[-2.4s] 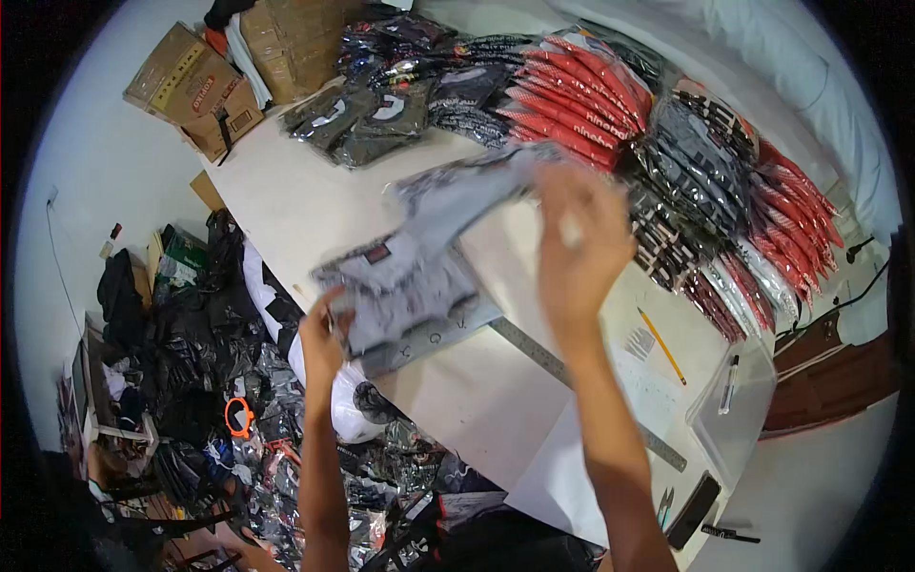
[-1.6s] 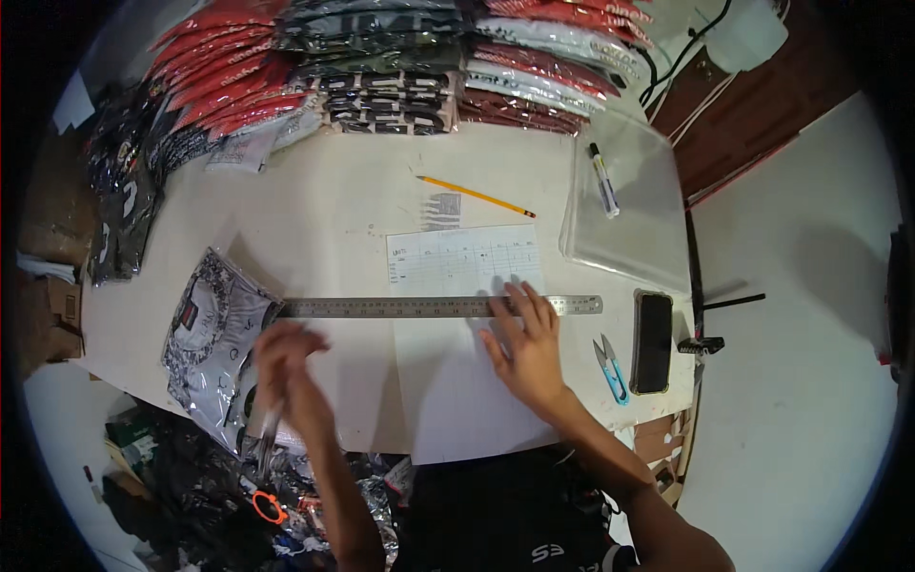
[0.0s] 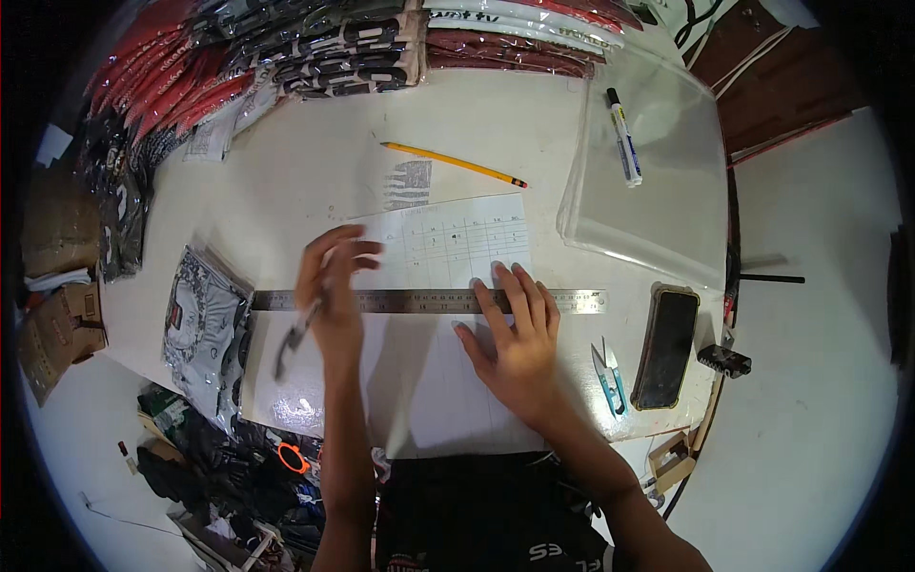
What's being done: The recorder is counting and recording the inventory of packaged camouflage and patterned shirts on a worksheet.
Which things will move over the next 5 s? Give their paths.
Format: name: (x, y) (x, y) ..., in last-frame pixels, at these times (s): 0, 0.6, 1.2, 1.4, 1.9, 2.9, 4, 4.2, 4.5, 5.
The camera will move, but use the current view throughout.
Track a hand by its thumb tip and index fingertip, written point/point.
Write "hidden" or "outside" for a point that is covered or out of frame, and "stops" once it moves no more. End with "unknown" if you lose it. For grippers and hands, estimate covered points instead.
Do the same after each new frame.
gray camouflage-trim shirt in plastic bag: (207, 336) (211, 323) (309, 349) (357, 376) (378, 389) (404, 396) (408, 389) (410, 383) (415, 377) (417, 369)
clear ballpoint pen: (296, 336) (251, 372) (350, 452) (404, 463) (345, 479) (372, 411) (377, 416) (373, 414) (366, 413) hidden
left hand: (356, 249)/(353, 244) (243, 356)/(202, 336) (334, 407)/(323, 382) (399, 432)/(387, 406) (343, 430)/(305, 410) (363, 354)/(348, 329) (366, 355)/(350, 331) (364, 354)/(348, 331) (357, 356)/(343, 333) (372, 353)/(355, 332)
right hand: (467, 329)/(480, 286) (470, 321)/(481, 281) (485, 309)/(497, 269) (488, 304)/(499, 265) (483, 313)/(487, 276) (365, 314)/(386, 267) (371, 307)/(402, 259) (390, 306)/(424, 261) (446, 292)/(487, 253) (494, 284)/(521, 246)

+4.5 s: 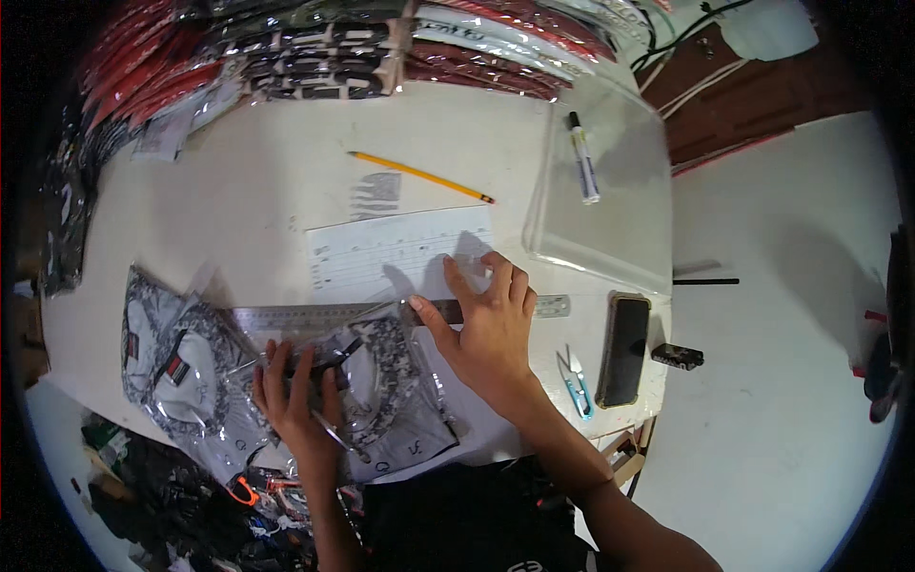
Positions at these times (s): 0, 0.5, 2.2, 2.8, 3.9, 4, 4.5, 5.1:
clear ballpoint pen: (337, 435) hidden hidden hidden (422, 183) (424, 185) (437, 195) (439, 199)
left hand: (322, 375)/(308, 350) (338, 371)/(320, 349) (332, 361)/(311, 323) (320, 347)/(309, 302) (482, 227)/(460, 235) (481, 227)/(460, 236) (485, 224)/(465, 235) (488, 220)/(469, 219)
right hand: (419, 304)/(457, 265) (462, 297)/(489, 259) (515, 295)/(494, 248) (514, 297)/(499, 250) (481, 322)/(487, 265) stops

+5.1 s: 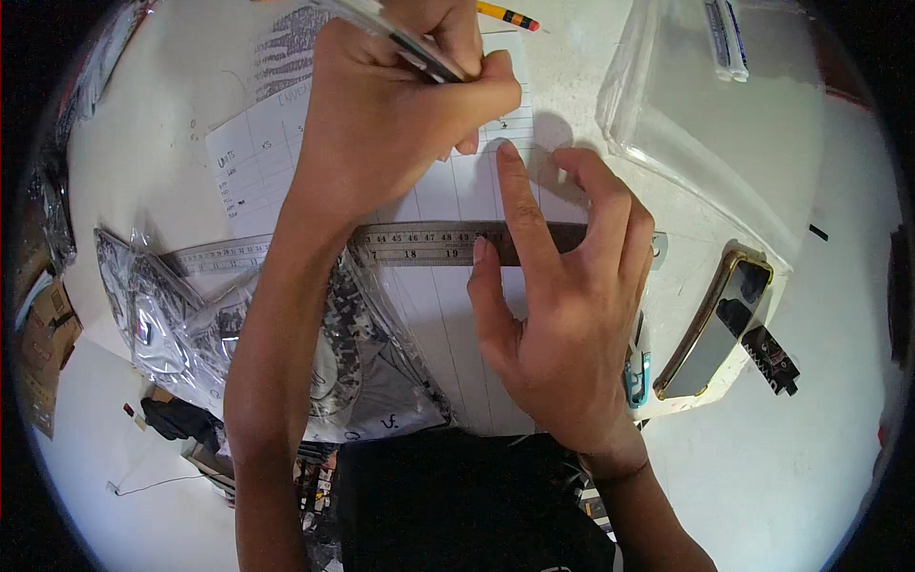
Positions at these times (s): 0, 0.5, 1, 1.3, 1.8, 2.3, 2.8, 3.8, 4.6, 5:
clear ballpoint pen: (393, 31) (262, 6) (171, 134) (214, 132) (302, 79) (305, 80) (288, 78) (243, 120) stops
left hand: (521, 67)/(462, 64) outside (268, 59)/(281, 71) (342, 94)/(320, 100) (452, 83)/(403, 118) (458, 88)/(395, 122) (455, 87)/(398, 117) (376, 104)/(323, 148) stops

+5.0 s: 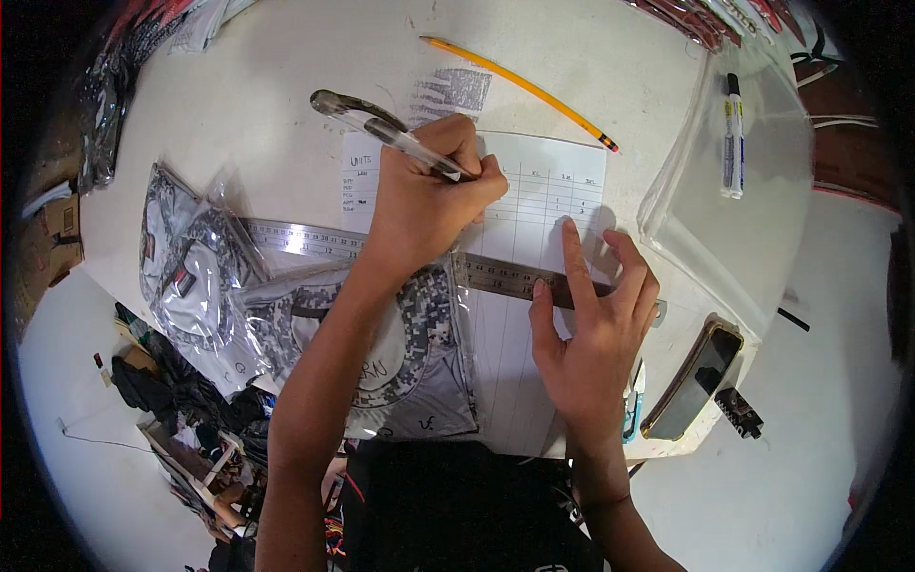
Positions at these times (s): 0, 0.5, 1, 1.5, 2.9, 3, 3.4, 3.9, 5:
gray camouflage-trim shirt in plastic bag: (389, 350) (389, 350) (361, 352) (377, 333) (220, 315) (244, 283) (228, 284) (209, 225) hidden
clear ballpoint pen: (395, 136) (263, 165) (428, 386) (266, 394) (237, 400) (242, 360) (214, 371) hidden hidden
left hand: (496, 170)/(453, 186) (287, 120)/(274, 144) (440, 301)/(437, 262) (252, 331)/(230, 321) (207, 364)/(174, 364) (221, 339)/(196, 342) (205, 337)/(204, 340) (189, 279)/(189, 304) unknown
right hand: (549, 294)/(569, 228) (549, 293)/(568, 228) (558, 289)/(573, 229) (549, 286)/(570, 243) (214, 272)/(228, 261) (272, 248)/(284, 205) (233, 266)/(242, 240) (191, 234)/(226, 178) unknown

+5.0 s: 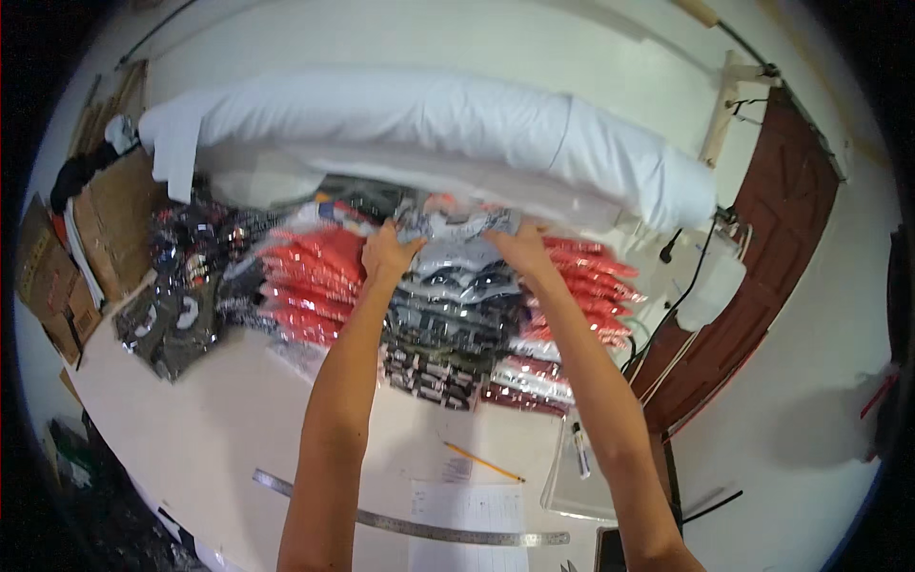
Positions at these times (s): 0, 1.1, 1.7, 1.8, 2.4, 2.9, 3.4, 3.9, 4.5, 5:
clear ballpoint pen: hidden (444, 311) (440, 310) (442, 309) (394, 526) (376, 526) (375, 527) (349, 510) (233, 349) (239, 454)
olive camouflage shirt in plastic bag: (183, 326) (183, 326) (183, 326) (183, 326) (183, 326) (183, 326) (183, 326) (183, 326) (187, 326) (229, 391)
left hand: (424, 242)/(394, 226) (466, 300)/(473, 267) (463, 300)/(471, 263) (464, 299)/(472, 258) (406, 507)/(393, 491) (385, 515)/(370, 499) (378, 513)/(364, 498) (350, 495)/(337, 481) (218, 340)/(208, 318) (217, 436)/(221, 415)
right hand: (482, 229)/(494, 212) (574, 248)/(574, 245) (581, 250)/(583, 235) (592, 253)/(594, 237) (482, 495)/(483, 483) (428, 537)/(429, 513) (424, 537)/(426, 512) (400, 512)/(400, 494) (289, 440)/(290, 412) (286, 433)/(293, 406)

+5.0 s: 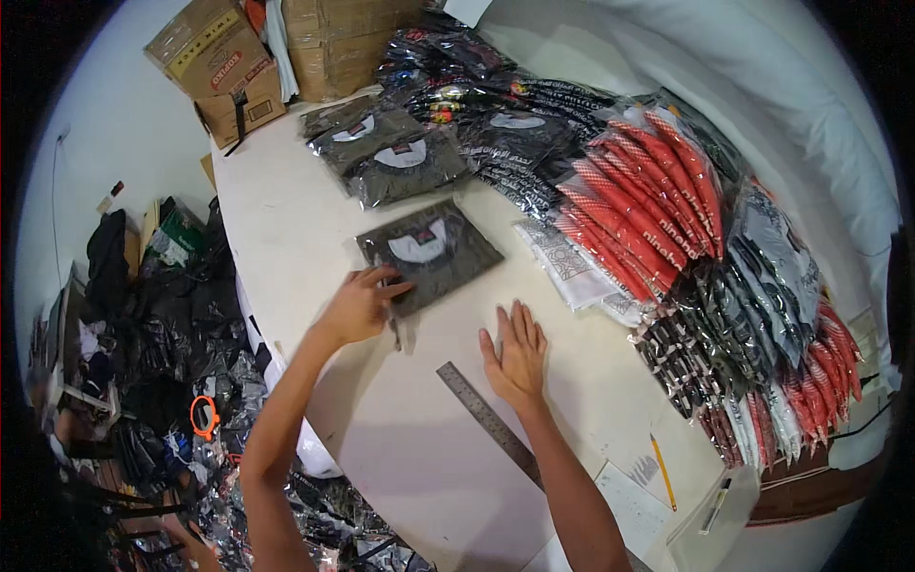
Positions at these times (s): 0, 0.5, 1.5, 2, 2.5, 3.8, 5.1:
clear ballpoint pen: (395, 329) (322, 237) hidden hidden hidden hidden hidden
olive camouflage shirt in plastic bag: (429, 255) (417, 286) hidden hidden hidden hidden hidden
olive camouflage shirt in plastic bag: (407, 166) (394, 168) (417, 295) (419, 298) (427, 295) hidden hidden
olive camouflage shirt in plastic bag: hidden hidden (392, 174) (390, 170) (420, 201) (422, 293) (422, 293)
olive camouflage shirt in plastic bag: hidden hidden hidden hidden (396, 171) (419, 192) (337, 433)
left hand: (377, 295)/(396, 275) (363, 194)/(362, 193) (382, 357)/(378, 317) (415, 202)/(414, 192) (390, 237)/(406, 230) (366, 203)/(377, 196) (314, 318)/(306, 330)
right hand: (476, 335)/(498, 306) (458, 348)/(482, 309) (489, 335)/(488, 313) (498, 343)/(492, 320) (496, 337)/(494, 314) (486, 347)/(495, 334) (414, 423)/(431, 405)

